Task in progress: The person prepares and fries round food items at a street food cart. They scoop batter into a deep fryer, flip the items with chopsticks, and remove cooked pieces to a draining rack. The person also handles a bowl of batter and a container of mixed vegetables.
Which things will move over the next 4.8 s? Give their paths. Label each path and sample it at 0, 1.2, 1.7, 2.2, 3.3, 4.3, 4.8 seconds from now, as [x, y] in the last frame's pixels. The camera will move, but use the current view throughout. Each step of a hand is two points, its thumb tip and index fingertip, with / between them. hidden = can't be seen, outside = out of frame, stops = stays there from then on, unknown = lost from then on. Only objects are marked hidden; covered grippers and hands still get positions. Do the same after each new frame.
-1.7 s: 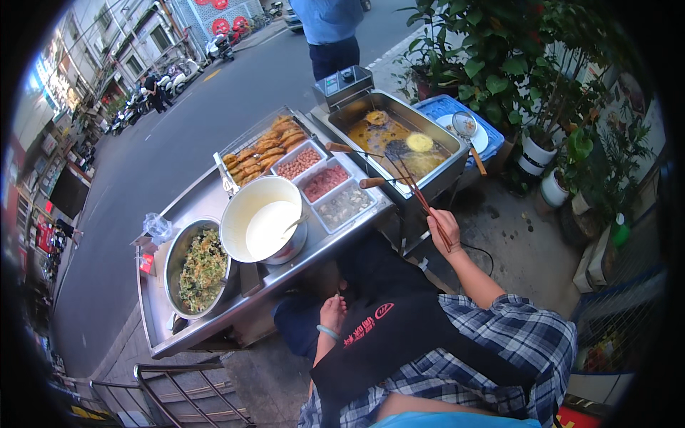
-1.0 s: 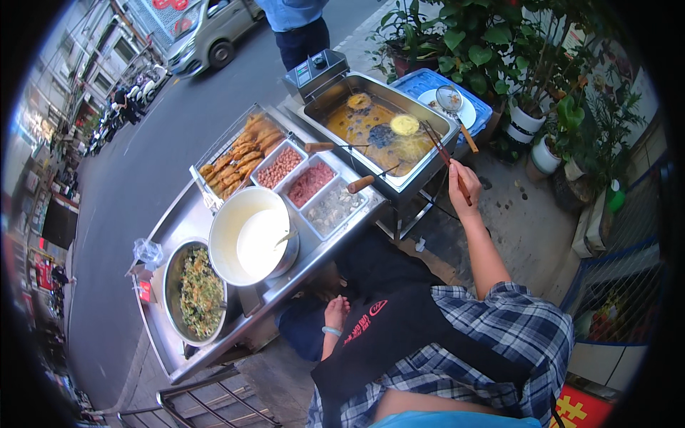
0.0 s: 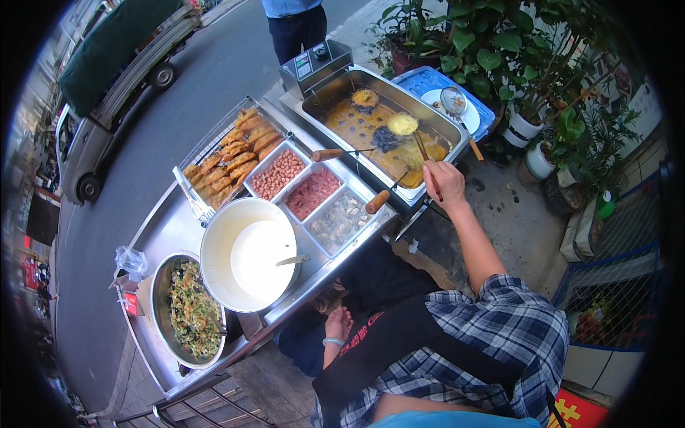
long wooden chopsticks: [427, 163] [385, 113] [374, 110] [373, 107] [426, 141] [373, 113] [363, 122]
golden-brown round fritter: [364, 98] [364, 98] [361, 95] [353, 94] [342, 111] [338, 115] [342, 110]
pale yellow round fritter: [402, 124] [384, 108] [371, 100] stops
right hand: [426, 168]/[428, 169] [381, 123]/[382, 118] [373, 135]/[368, 129] [379, 116]/[376, 112] [441, 138]/[434, 137] [385, 105]/[381, 108] [370, 127]/[368, 124]

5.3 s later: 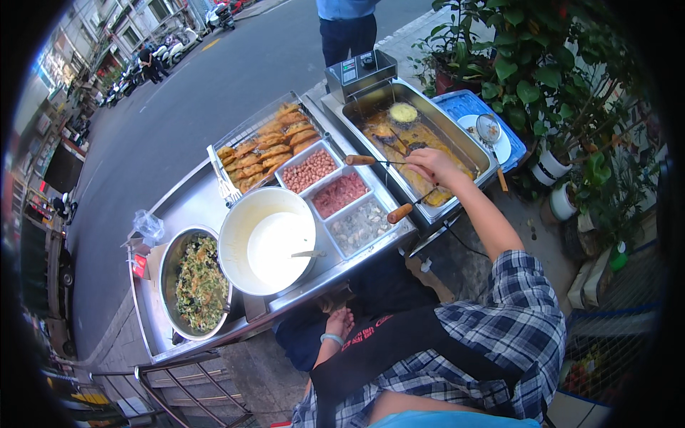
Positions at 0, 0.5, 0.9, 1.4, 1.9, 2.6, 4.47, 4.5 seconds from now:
long wooden chopsticks: [405, 153] [456, 189] [475, 177] [465, 192] [468, 183] [472, 168] hidden hidden
golden-brown round fritter: [383, 134] [404, 143] stops
left hand: [343, 306]/[347, 309] [342, 308]/[346, 310] [342, 308]/[346, 311] [341, 308]/[346, 311] [342, 308]/[345, 311] [341, 310]/[345, 312] [328, 326]/[326, 325] [328, 326]/[326, 326]
right hand: [412, 170]/[409, 163] [457, 189]/[457, 186] [489, 178]/[486, 176] [476, 207]/[477, 199] [470, 207]/[471, 198] [470, 201]/[473, 183] [222, 298]/[219, 287] [219, 299]/[213, 284]

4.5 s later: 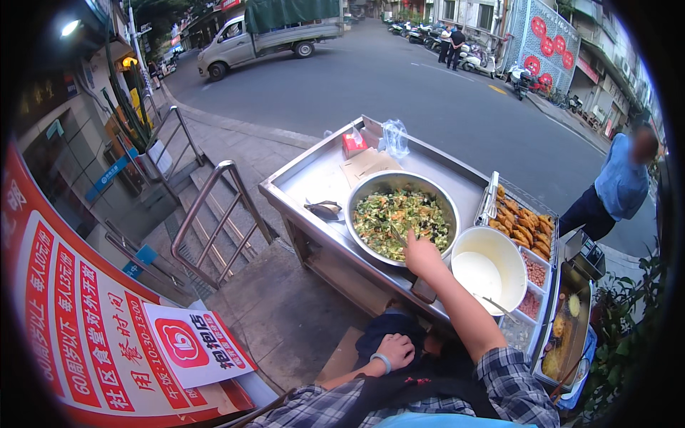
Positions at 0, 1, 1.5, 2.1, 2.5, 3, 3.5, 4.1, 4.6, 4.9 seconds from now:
metal vegetable tongs: [413, 238] [414, 241] [581, 348] [577, 388] [577, 386] [573, 380] [562, 370] [559, 367] [564, 394] [561, 398]
wooden-handled frying ladle: [546, 354] [546, 354] [546, 354] [543, 358] [541, 361] [533, 372] [523, 372] [524, 372] [541, 371] [542, 368]
left hand: [413, 353]/[411, 351] [407, 352]/[404, 350] [526, 379]/[535, 374] [531, 352]/[530, 349] [528, 360]/[524, 353] [515, 375]/[501, 376] [495, 384]/[488, 384] [496, 383]/[490, 384] [521, 374]/[517, 369] [523, 371]/[526, 365]
right hand: [405, 248]/[413, 237] [421, 277]/[437, 249] [569, 370]/[583, 359] [567, 402]/[578, 398] [567, 398]/[577, 395] [564, 393]/[566, 392] [560, 381]/[558, 384] [558, 378]/[557, 381] [559, 404]/[560, 407] [555, 407]/[556, 410]

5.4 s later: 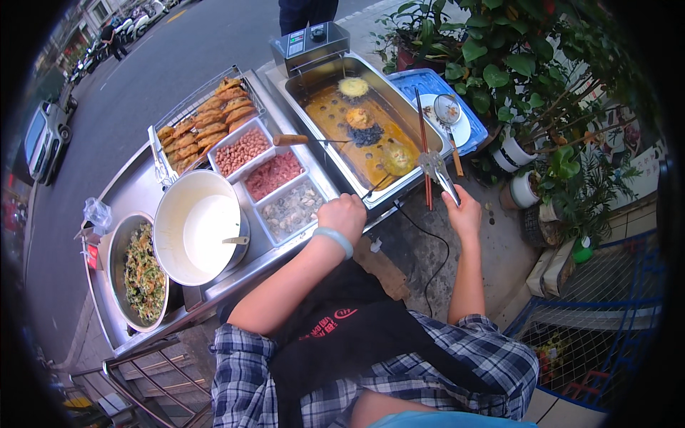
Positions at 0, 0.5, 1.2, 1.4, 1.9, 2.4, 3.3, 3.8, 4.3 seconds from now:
long wooden chopsticks: [424, 144] [424, 144] [424, 144] [424, 144] [424, 144] [424, 144] [424, 147] [430, 153] [389, 157]
metal vegetable tongs: [439, 174] [429, 168] [166, 287] stops
left hand: [350, 213]/[349, 208] [355, 221]/[354, 202] [268, 331]/[265, 324] [266, 329]/[265, 326] [269, 324]/[267, 320] [270, 312]/[269, 311] [259, 321]/[258, 319] stops
right hand: [444, 192]/[450, 188] [433, 186]/[437, 180] [184, 300]/[164, 277] [165, 302]/[161, 287] [234, 244]/[230, 230] [462, 160]/[465, 152] [432, 196]/[423, 158] [428, 172]/[434, 156] [392, 185]/[392, 169]

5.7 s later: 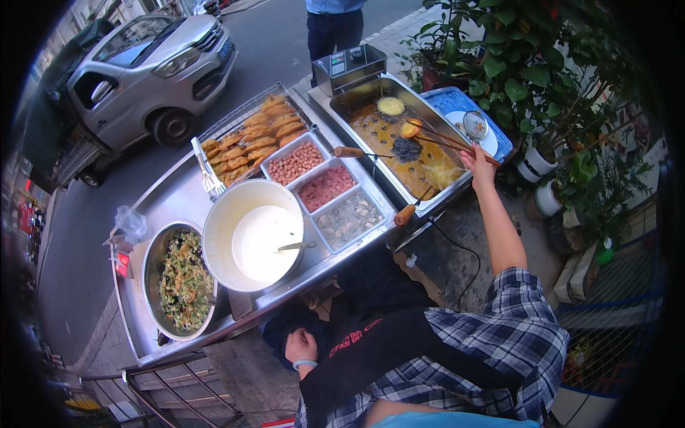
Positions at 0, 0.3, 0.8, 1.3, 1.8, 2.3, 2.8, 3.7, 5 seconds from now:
long wooden chopsticks: [452, 142] [450, 143] [418, 155] [434, 171] [444, 168] [464, 183] [466, 166] [459, 156] [457, 158]
golden-brown round fritter: [411, 128] [406, 128] [391, 130] [357, 127] stops
left hand: [305, 332]/[304, 330] [305, 332]/[304, 330] [305, 332]/[304, 330] [325, 315]/[319, 312] [333, 311]/[328, 308] [331, 314]/[326, 310] [340, 308]/[334, 304] [301, 320]/[284, 314] [323, 342]/[322, 337]
right hand: [475, 144]/[471, 143] [473, 145]/[468, 146] [422, 166]/[420, 158] [449, 186]/[448, 178] [461, 194]/[460, 187] [462, 206]/[462, 196] [464, 193]/[462, 184] [462, 194]/[459, 173] [367, 295]/[362, 291]

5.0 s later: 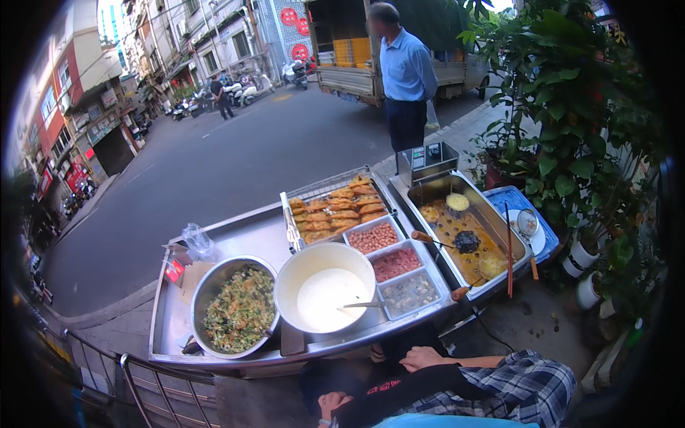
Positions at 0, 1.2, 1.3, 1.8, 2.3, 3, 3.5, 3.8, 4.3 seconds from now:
left hand: [349, 402]/[351, 397] outside outside outside outside outside outside outside outside

